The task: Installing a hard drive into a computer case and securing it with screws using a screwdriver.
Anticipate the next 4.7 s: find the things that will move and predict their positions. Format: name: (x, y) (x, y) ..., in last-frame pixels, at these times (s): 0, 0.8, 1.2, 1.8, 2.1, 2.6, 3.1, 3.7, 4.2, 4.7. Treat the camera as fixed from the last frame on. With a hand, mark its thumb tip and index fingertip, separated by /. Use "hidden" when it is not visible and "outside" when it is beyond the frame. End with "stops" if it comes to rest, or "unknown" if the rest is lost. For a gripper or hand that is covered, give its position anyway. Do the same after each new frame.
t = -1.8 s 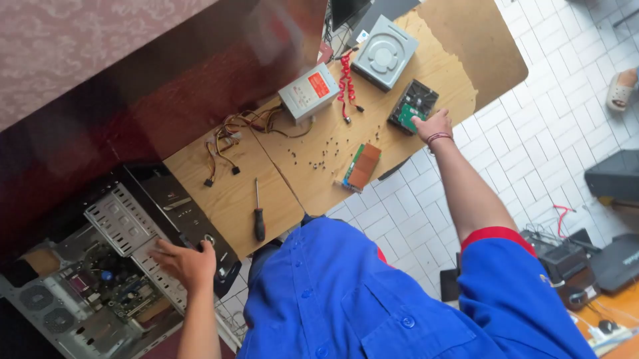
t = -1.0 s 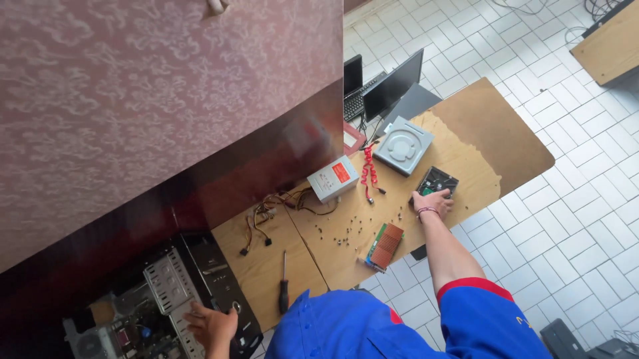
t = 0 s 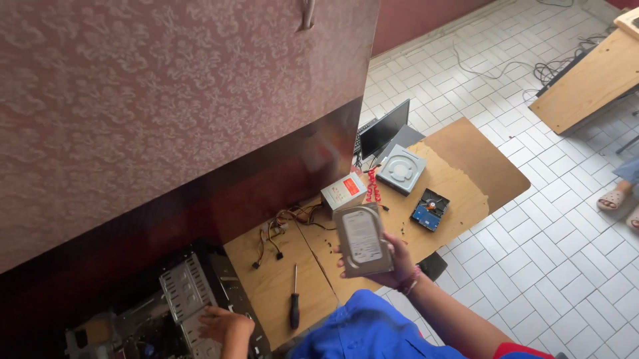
silver and black hard drive with green circuit board: (363, 239) outside outside outside outside outside outside outside outside outside
left hand: (248, 321)/(202, 309) (247, 336)/(216, 308) outside/(241, 327) outside/(228, 341) outside outside outside outside outside outside
right hand: (384, 234)/(343, 232) outside outside outside outside outside outside outside outside outside

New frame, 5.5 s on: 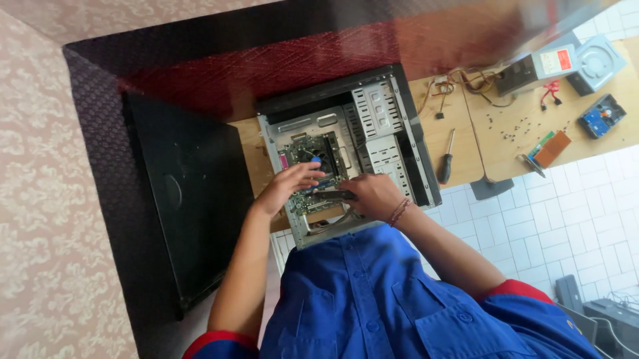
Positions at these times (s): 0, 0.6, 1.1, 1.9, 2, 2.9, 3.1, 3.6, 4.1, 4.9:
silver and black hard drive with green circuit board: (332, 196) (374, 203) (399, 196) (426, 185) (426, 184) (407, 181) (407, 183) (405, 191) (405, 190) (337, 172)
black-handled screwdriver: (447, 158) (447, 158) (447, 160) (508, 125) (510, 122) (454, 147) (480, 141) (476, 139) (449, 143) (454, 160)
small screw: hidden hidden hidden hidden hidden hidden hidden hidden (439, 122) (454, 127)
left hand: (306, 168)/(320, 162) (367, 210)/(360, 202) (396, 203)/(388, 196) (430, 193)/(420, 191) (430, 192)/(420, 189) (410, 189)/(400, 190) (411, 191)/(399, 191) (409, 198)/(398, 195) (409, 198)/(399, 192) (337, 183)/(329, 178)
right hand: (346, 202)/(344, 190) (391, 187)/(389, 173) (441, 162)/(457, 163) (497, 126)/(497, 126) (501, 123)/(498, 125) (445, 149)/(448, 145) (468, 143)/(475, 142) (468, 139)/(469, 141) (443, 143)/(443, 143) (440, 161)/(443, 163)

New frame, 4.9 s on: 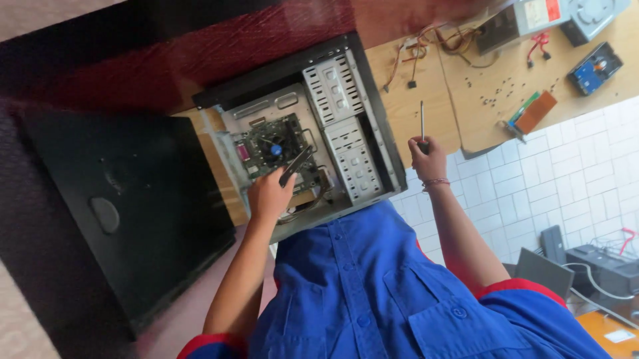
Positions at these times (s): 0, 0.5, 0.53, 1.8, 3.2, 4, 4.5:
silver and black hard drive with green circuit board: (295, 166) (300, 129) (300, 128) (320, 130) (303, 122) (319, 128) (319, 128)
black-handled screwdriver: (423, 138) (414, 149) (414, 149) (413, 148) (425, 107) (384, 158) (362, 206)
small screw: (421, 102) (410, 113) (410, 113) (406, 115) (414, 85) (382, 115) hidden
left hand: (295, 178)/(287, 172) (293, 140)/(288, 133) (294, 139)/(288, 131) (320, 132)/(327, 123) (301, 135)/(294, 106) (362, 167)/(362, 163) (334, 194)/(333, 189)
right hand: (408, 140)/(411, 142) (401, 150)/(407, 149) (402, 150)/(407, 149) (401, 150)/(406, 148) (419, 110)/(423, 113) (362, 167)/(359, 169) (346, 207)/(338, 198)

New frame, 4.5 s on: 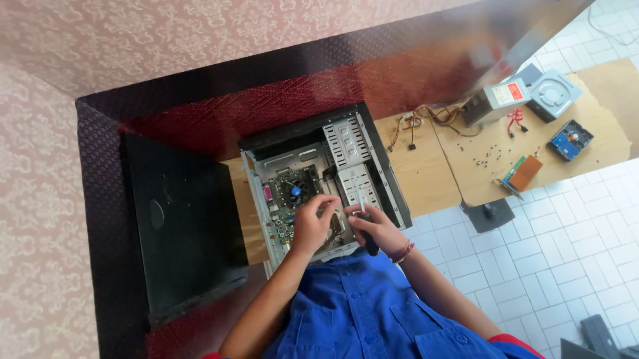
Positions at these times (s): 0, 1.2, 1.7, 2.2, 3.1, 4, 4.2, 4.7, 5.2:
black-handled screwdriver: (364, 219) (427, 212) (423, 224) (422, 225) (425, 229) (423, 227) (414, 216) (391, 197) (414, 170)
small screw: hidden (376, 198) (379, 221) (370, 216) (374, 218) (374, 216) (367, 204) (357, 182) (376, 146)
left hand: (340, 202)/(340, 200) (369, 200)/(366, 194) (380, 221)/(377, 216) (389, 235)/(368, 197) outside (405, 184)/(419, 175) (311, 191)/(308, 185) (313, 177)/(311, 169) (325, 171)/(320, 156)
right hand: (350, 219)/(344, 212) (441, 218)/(425, 207) (438, 225)/(423, 220) (437, 228)/(421, 222) (439, 231)/(424, 226) (437, 229)/(423, 224) (428, 219)/(414, 213) (402, 201)/(390, 193) (426, 186)/(416, 167)

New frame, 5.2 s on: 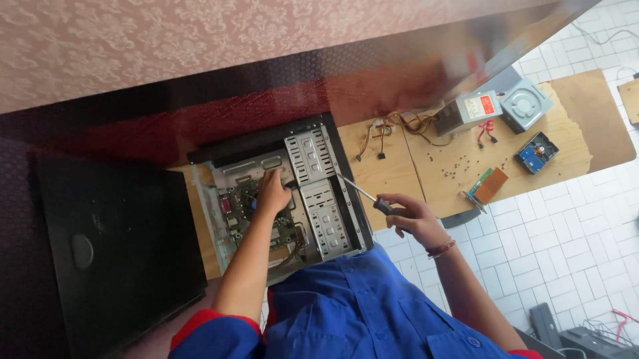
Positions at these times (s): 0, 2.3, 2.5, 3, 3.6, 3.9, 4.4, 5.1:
black-handled screwdriver: (376, 201) (358, 200) (361, 202) (378, 199) (383, 184) (381, 182) (371, 176) (360, 166)
small screw: (337, 174) (319, 175) (320, 183) (338, 177) (348, 165) (348, 165) (332, 170) (328, 168)
right hand: (387, 221)/(379, 198) (373, 218)/(364, 196) (377, 216)/(373, 197) (392, 209)/(392, 196) (395, 198)/(398, 186) (392, 193)/(396, 181) (382, 184)/(390, 172) (371, 169)/(382, 159)

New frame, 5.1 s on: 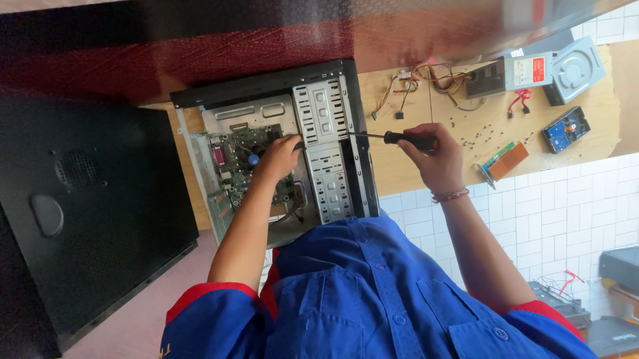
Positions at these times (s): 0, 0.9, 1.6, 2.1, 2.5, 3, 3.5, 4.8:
black-handled screwdriver: (386, 137) (384, 136) (377, 134) (374, 133) (363, 130) (360, 124) (355, 128) (349, 130)
right hand: (399, 143)/(415, 132) (398, 139)/(409, 131) (391, 136)/(401, 128) (388, 134)/(397, 125) (372, 139)/(371, 126) (358, 125)/(369, 112) (368, 137)/(361, 115) (355, 135)/(359, 123)

